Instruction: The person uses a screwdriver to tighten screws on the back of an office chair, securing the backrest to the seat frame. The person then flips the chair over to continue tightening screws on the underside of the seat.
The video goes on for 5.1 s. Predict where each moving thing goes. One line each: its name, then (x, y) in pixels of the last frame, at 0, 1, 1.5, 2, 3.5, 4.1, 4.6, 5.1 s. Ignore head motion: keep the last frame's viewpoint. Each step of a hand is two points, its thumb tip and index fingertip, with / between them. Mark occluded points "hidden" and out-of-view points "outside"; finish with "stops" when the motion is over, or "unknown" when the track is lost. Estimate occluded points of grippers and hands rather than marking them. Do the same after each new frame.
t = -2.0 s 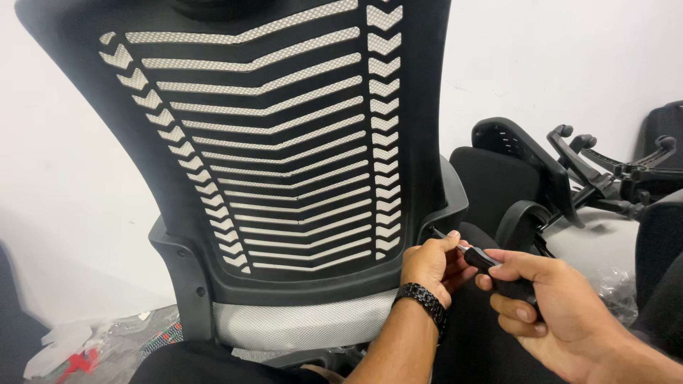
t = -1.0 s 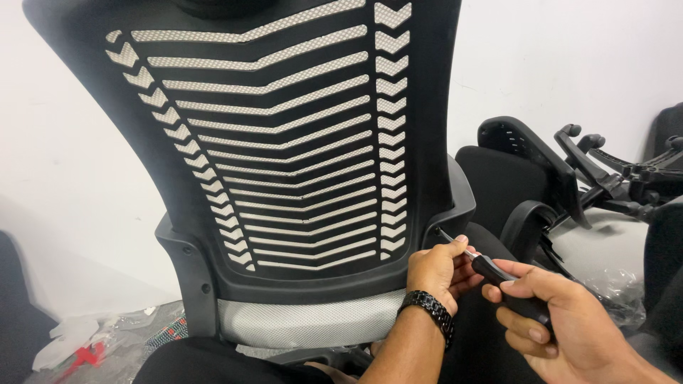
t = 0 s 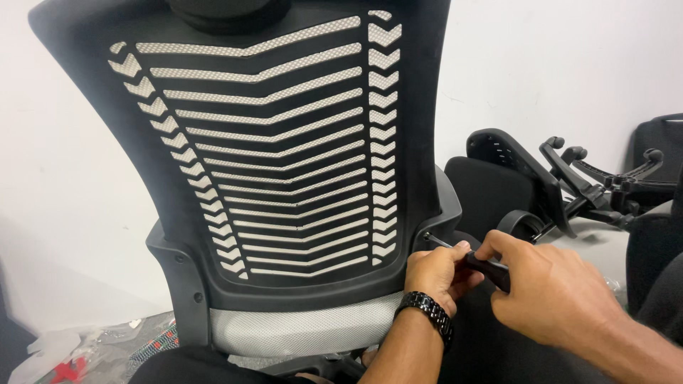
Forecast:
black-handled screwdriver: (479, 263) (485, 266) (481, 275) (483, 276) (471, 266) (469, 275) (472, 265) (480, 269)
left hand: (462, 242)/(470, 252) (468, 244)/(469, 258) (473, 251)/(473, 261) (468, 250)/(473, 258) (460, 241)/(460, 253) (461, 246)/(463, 257) (461, 243)/(463, 256) (468, 241)/(464, 248)
right hand: (511, 300)/(495, 263) (488, 293)/(478, 249) (501, 312)/(496, 268) (496, 311)/(492, 270) (475, 287)/(470, 274) (477, 310)/(483, 269) (476, 289)/(483, 260) (492, 266)/(495, 276)

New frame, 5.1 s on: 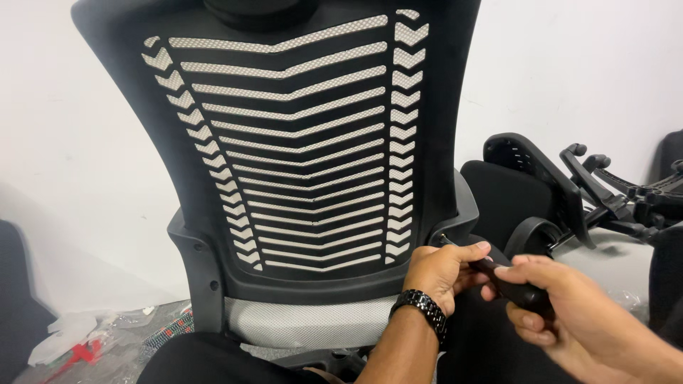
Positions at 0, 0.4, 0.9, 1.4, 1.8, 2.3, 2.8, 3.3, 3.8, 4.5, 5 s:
black-handled screwdriver: (495, 273) (488, 279) (493, 276) (497, 272) (497, 276) (494, 289) (498, 281) (493, 276) stops
left hand: (484, 245)/(479, 252) (491, 253)/(482, 266) (483, 251)/(484, 254) (482, 248)/(480, 253) (494, 249)/(486, 267) (485, 263)/(483, 262) (495, 256)/(495, 263) (489, 252)/(482, 264) (484, 261)/(482, 268) (495, 251)/(486, 266) (477, 252)/(479, 260)
right hand: (508, 270)/(509, 282) (504, 318)/(510, 283) (496, 300)/(500, 276) (497, 295)/(510, 271) (505, 309)/(515, 275) (505, 298)/(497, 296) (494, 305)/(507, 279) (508, 303)/(521, 268) (513, 316)/(528, 277) (505, 308)/(516, 268) (508, 304)/(506, 275)

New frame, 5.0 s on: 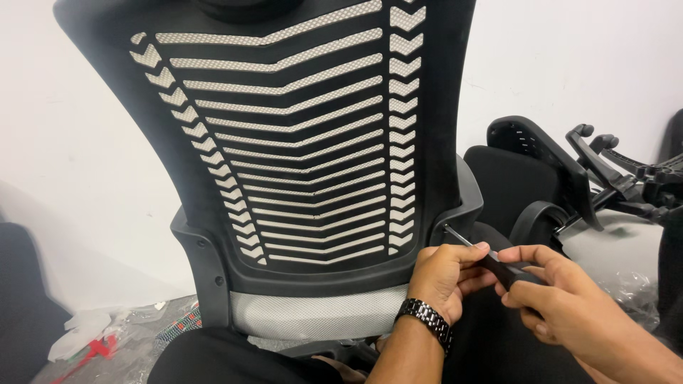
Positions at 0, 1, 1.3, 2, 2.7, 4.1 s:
left hand: (481, 243)/(483, 251) (477, 243)/(485, 247) (500, 249)/(488, 258) (495, 250)/(486, 268) (490, 253)/(487, 265) (484, 244)/(484, 260)
right hand: (514, 294)/(511, 265) (499, 292)/(506, 278) (523, 311)/(530, 277) (513, 291)/(519, 290) (515, 303)/(527, 280) (516, 281)/(524, 271)

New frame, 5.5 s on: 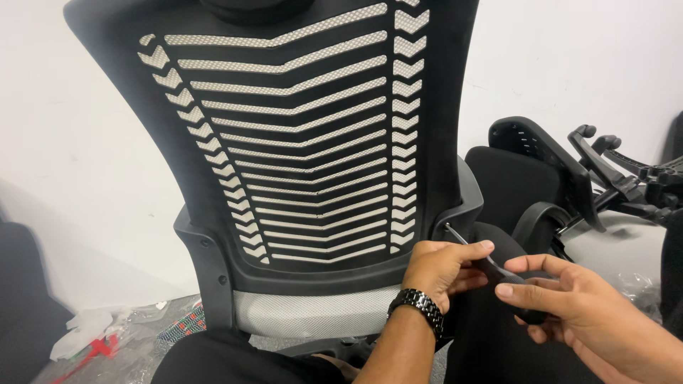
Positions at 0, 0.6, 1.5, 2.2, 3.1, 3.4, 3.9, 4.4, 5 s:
black-handled screwdriver: (495, 272) (489, 268) (497, 278) (497, 266) (510, 271) (507, 265) (501, 268) (509, 263) (514, 252)
left hand: (486, 246)/(480, 257) (477, 241)/(472, 252) (486, 249)/(488, 257) (475, 242)/(485, 245) (497, 245)/(492, 256) (482, 244)/(487, 247) (482, 240)/(490, 250) (492, 239)/(496, 246) (495, 235)/(495, 243)
right hand: (506, 286)/(513, 276) (499, 277)/(504, 275) (513, 289)/(504, 280) (516, 259)/(500, 262) (514, 287)/(520, 265) (530, 266)/(518, 261) (521, 269)/(518, 262) (515, 277)/(531, 260) (515, 291)/(529, 255)

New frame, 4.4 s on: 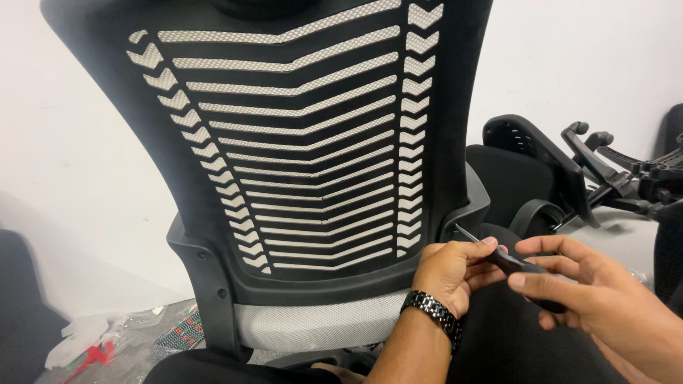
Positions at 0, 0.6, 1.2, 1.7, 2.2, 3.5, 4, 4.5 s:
left hand: (490, 238)/(495, 245) (494, 235)/(494, 242) (502, 238)/(499, 249) (485, 240)/(489, 251) (473, 234)/(482, 237) (492, 242)/(497, 246) (500, 249)/(502, 256) (494, 239)/(490, 253)
right hand: (515, 277)/(530, 259) (515, 291)/(527, 254) (531, 303)/(531, 262) (523, 289)/(525, 257) (531, 261)/(519, 264) (533, 267)/(521, 281) (523, 287)/(538, 272) (511, 289)/(519, 265)

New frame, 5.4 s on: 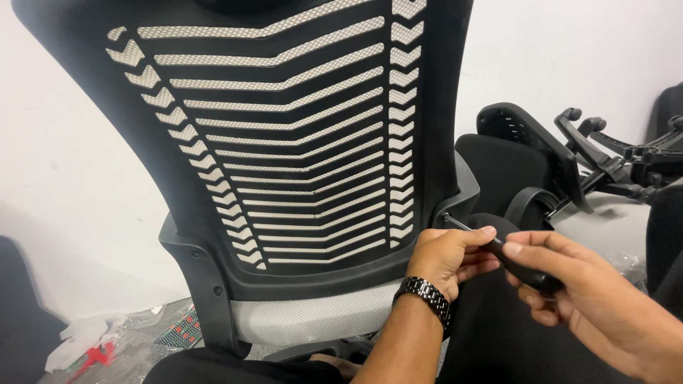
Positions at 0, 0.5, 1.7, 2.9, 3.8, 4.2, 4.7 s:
left hand: (490, 229)/(490, 238) (503, 231)/(499, 246) (490, 232)/(488, 242) (487, 232)/(483, 239) (469, 224)/(472, 229) (469, 227)/(468, 223) (476, 230)/(474, 223)
right hand: (514, 245)/(511, 254) (510, 276)/(514, 251) (507, 285)/(513, 258) (519, 310)/(518, 265) (511, 294)/(508, 252) (512, 286)/(507, 241) (527, 256)/(513, 250)

